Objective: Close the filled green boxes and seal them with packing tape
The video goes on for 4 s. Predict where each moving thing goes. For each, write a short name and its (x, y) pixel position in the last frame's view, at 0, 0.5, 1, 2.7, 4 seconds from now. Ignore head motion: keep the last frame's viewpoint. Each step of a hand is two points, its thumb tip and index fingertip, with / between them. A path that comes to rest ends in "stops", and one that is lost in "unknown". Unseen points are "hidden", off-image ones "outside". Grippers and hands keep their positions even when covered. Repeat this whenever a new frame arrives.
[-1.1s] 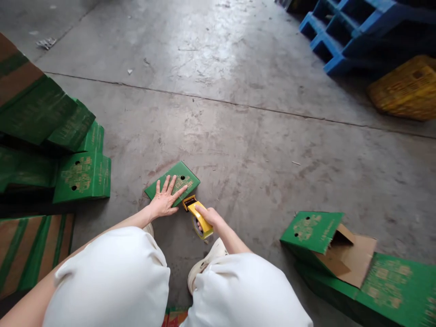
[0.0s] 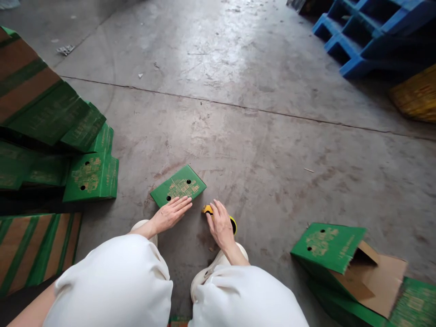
green cardboard box: (178, 187) (178, 191) (177, 189) hidden (62, 173)
open green cardboard box: (343, 261) (343, 261) hidden (345, 267) (180, 190)
left hand: (182, 213)/(191, 203) (178, 182)/(175, 174) (161, 185)/(159, 186) unknown
right hand: (207, 213)/(207, 203) (183, 199)/(188, 180) (188, 187)/(198, 174) (335, 265)/(349, 268) (218, 230)/(222, 222)

